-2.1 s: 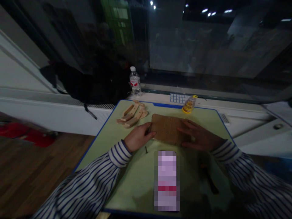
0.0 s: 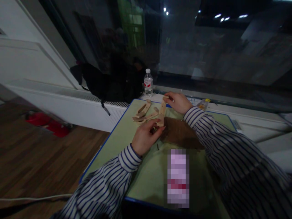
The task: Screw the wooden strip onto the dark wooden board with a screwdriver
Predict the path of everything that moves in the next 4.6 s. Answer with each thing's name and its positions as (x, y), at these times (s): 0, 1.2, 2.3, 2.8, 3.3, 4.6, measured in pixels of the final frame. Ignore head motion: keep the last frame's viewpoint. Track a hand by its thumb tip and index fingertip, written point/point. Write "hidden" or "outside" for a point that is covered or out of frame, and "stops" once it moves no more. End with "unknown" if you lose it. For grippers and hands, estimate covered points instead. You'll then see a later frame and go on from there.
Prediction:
curved light wooden strip: (162, 113) (174, 127) (175, 133) (175, 133) (173, 132) (172, 133)
left hand: (164, 129)/(160, 121) (167, 138)/(167, 132) (166, 141)/(166, 134) (166, 142)/(166, 133) unknown
right hand: (164, 99)/(164, 97) (178, 113)/(176, 109) (178, 121)/(175, 114) (178, 118)/(174, 115) (180, 116)/(176, 113) (174, 118)/(170, 115)

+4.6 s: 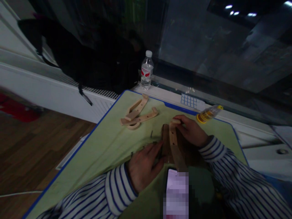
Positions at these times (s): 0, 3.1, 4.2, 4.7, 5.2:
curved light wooden strip: (174, 145) (173, 141) (173, 141) (173, 141) (174, 138)

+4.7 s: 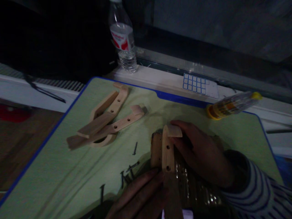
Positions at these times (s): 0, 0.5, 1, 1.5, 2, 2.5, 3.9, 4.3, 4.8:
curved light wooden strip: (168, 170) (169, 172) (169, 174) (171, 174) (171, 176) (170, 174) (171, 179) stops
small dark screw: (102, 192) (102, 192) (102, 192) (102, 192) (102, 192) (102, 192) (102, 192) (105, 205) outside
right hand: (175, 137)/(171, 125) (181, 137)/(174, 120) (203, 143)/(196, 131) (208, 144)/(203, 128) (223, 146)/(220, 127) (220, 153)/(214, 133) outside outside outside

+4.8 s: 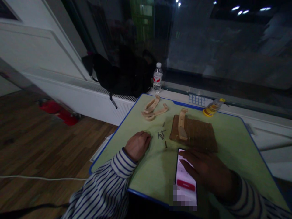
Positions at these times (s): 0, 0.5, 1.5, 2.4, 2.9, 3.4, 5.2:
curved light wooden strip: (182, 123) (182, 123) (180, 129) (181, 131) (181, 131) hidden (184, 126)
small dark screw: (160, 135) (170, 132) hidden (200, 114) hidden hidden (184, 120)
left hand: (151, 138)/(151, 141) (170, 133)/(169, 134) (179, 114)/(178, 111) (184, 122)/(181, 122) (181, 125)/(184, 120) unknown
right hand: (184, 162)/(178, 156) (193, 145)/(188, 140) (190, 114)/(185, 112) (204, 115)/(201, 111) (188, 118)/(185, 116) (184, 121)/(181, 119) (200, 128)/(195, 122)

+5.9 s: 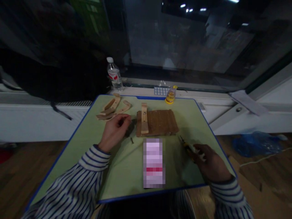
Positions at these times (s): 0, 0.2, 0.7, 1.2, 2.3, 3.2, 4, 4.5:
curved light wooden strip: (145, 119) (145, 119) (145, 119) (144, 120) (144, 123) stops
yellow and black screwdriver: (190, 148) (189, 149) (198, 146) (184, 106) (150, 99) (149, 100) stops
left hand: (131, 119)/(131, 118) (134, 124)/(133, 123) (135, 120)/(134, 119) (141, 118)/(139, 115) (143, 118)/(143, 112) (145, 122)/(147, 113) stops
right hand: (193, 152)/(194, 147) (190, 158)/(194, 150) (200, 152)/(201, 146) (182, 107)/(188, 93) (149, 102)/(150, 94) (150, 103)/(150, 93) (148, 104)/(148, 95) (147, 105)/(147, 95)

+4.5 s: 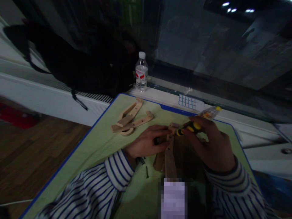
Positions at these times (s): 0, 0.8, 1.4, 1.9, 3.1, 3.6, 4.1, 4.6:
right hand: (185, 133)/(188, 120) (185, 133)/(188, 116) (183, 133)/(187, 118) (185, 133)/(186, 113) (184, 132)/(190, 117) (185, 133)/(188, 114) (184, 134)/(185, 115) (182, 133)/(184, 117)

